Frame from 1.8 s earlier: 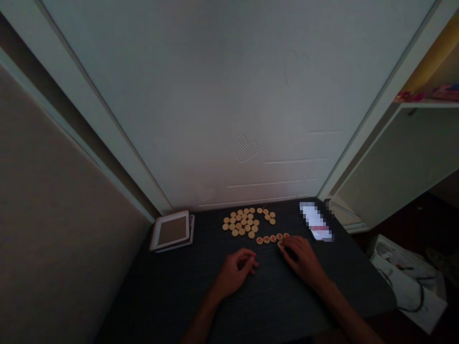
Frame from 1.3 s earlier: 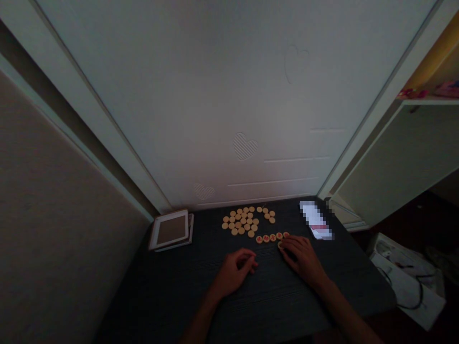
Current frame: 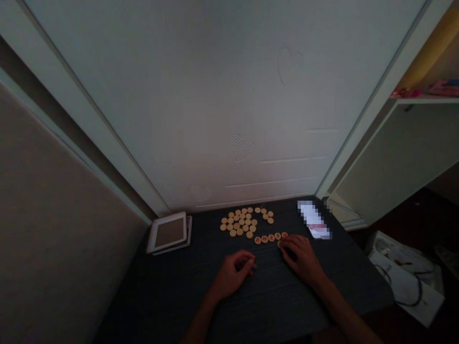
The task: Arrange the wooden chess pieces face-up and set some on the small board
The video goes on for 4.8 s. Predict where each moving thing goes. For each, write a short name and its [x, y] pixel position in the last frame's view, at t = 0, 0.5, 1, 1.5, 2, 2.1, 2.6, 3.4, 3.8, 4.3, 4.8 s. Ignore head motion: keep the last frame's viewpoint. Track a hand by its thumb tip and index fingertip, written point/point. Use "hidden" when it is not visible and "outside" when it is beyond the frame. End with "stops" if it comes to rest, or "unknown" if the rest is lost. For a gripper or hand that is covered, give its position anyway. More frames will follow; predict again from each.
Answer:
round wooden chess piece with red character: [233, 233] [233, 233] [233, 233] [234, 234] [236, 252] [243, 254] [253, 259] stops
left hand: [254, 261]/[255, 261] [250, 254]/[251, 255] [252, 255]/[251, 257] [235, 242]/[239, 235] [239, 258]/[240, 255] [244, 259]/[246, 255] [255, 262]/[255, 255] [253, 256]/[256, 256] [251, 256]/[253, 259] [253, 257]/[254, 256] [255, 257]/[256, 255]
right hand: [284, 251]/[280, 246] [287, 248]/[284, 243] [286, 249]/[282, 246] [288, 250]/[283, 249] [269, 263]/[265, 263] [263, 263]/[257, 263] [259, 266]/[252, 259] [256, 267]/[253, 257] [257, 268]/[252, 260] [255, 267]/[253, 260] [256, 264]/[254, 256]

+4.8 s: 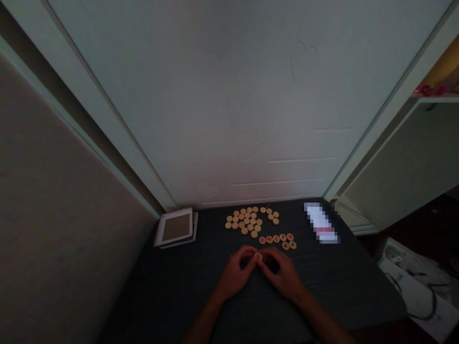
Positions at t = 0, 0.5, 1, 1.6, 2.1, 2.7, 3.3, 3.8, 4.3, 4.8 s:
round wooden chess piece with red character: [258, 258] [260, 258] [261, 257] [257, 258] [258, 255] [261, 258] [258, 258] [259, 257] [270, 252] [277, 249]
right hand: [260, 263]/[258, 256] [261, 259]/[261, 257] [264, 257]/[262, 257] [262, 268]/[257, 260] [262, 262]/[260, 254] [261, 259]/[263, 258] [262, 265]/[259, 259] [263, 264]/[258, 258] [274, 261]/[268, 253] [281, 257]/[275, 251]

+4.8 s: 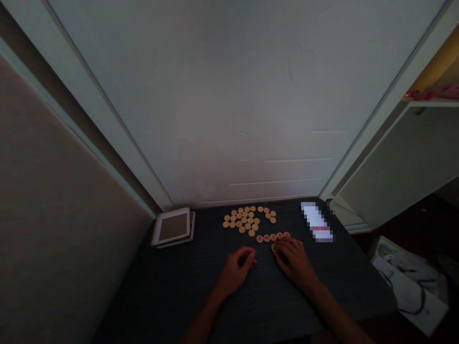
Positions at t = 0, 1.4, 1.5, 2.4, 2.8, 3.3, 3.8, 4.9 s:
round wooden chess piece with dark character: [227, 218] [218, 221] [217, 226] [258, 260] [258, 256] stops
left hand: [256, 254]/[258, 256] [218, 226]/[222, 223] [218, 229]/[221, 226] [257, 258]/[256, 256] stops
right hand: [278, 255]/[272, 249] [278, 257]/[274, 253] [278, 258]/[273, 255] [258, 267]/[254, 258] [260, 264]/[255, 252] stops

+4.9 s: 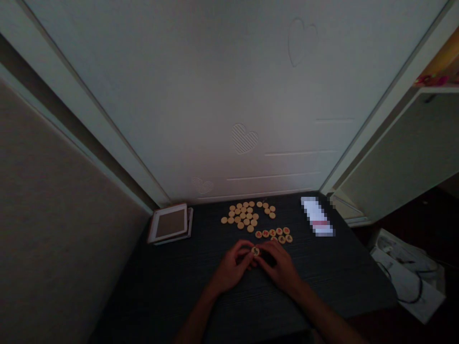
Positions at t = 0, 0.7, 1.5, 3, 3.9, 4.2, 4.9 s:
round wooden chess piece with dark character: [256, 251] [258, 252] [255, 253] [256, 254] [267, 243] stops
right hand: [259, 258]/[256, 250] [259, 254]/[260, 253] [259, 259]/[257, 252] [262, 253]/[259, 251] [272, 249]/[267, 244] stops

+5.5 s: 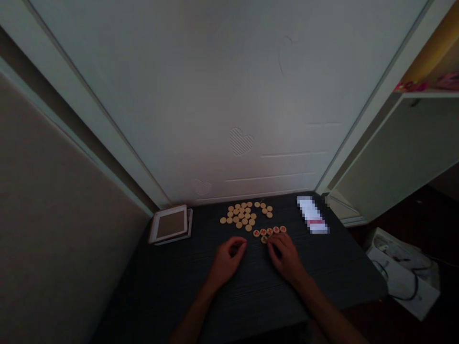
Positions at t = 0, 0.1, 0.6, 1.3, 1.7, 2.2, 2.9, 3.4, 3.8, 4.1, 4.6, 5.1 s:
round wooden chess piece with dark character: [223, 220] [223, 220] [224, 220] [258, 252] [256, 252] [255, 252] [256, 249] [255, 248] [254, 251] stops
left hand: [245, 245]/[247, 242] [237, 237]/[239, 233] [226, 224]/[226, 219] [258, 256]/[260, 252] [256, 254]/[258, 252] [257, 254]/[255, 250] [255, 251]/[254, 246] [254, 250]/[254, 246] [254, 250]/[256, 247] stops
right hand: [270, 245]/[265, 243] [268, 249]/[262, 247] [264, 256]/[259, 256] [261, 258]/[255, 252] [259, 257]/[255, 253] [258, 260]/[254, 252] [261, 258]/[253, 244] [261, 257]/[255, 246] [259, 258]/[255, 249] stops

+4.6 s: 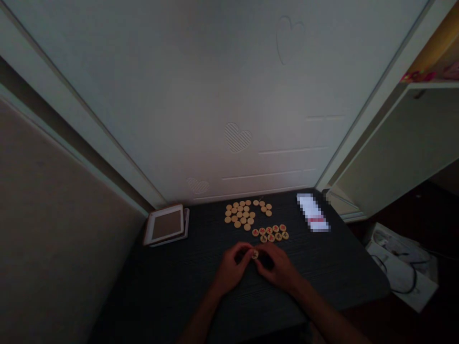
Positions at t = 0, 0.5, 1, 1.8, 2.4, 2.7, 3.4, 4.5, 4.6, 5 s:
right hand: [258, 262]/[254, 253] [258, 262]/[255, 252] [258, 261]/[254, 251] [260, 254]/[259, 250] [263, 252]/[259, 251] [261, 259]/[257, 251] stops

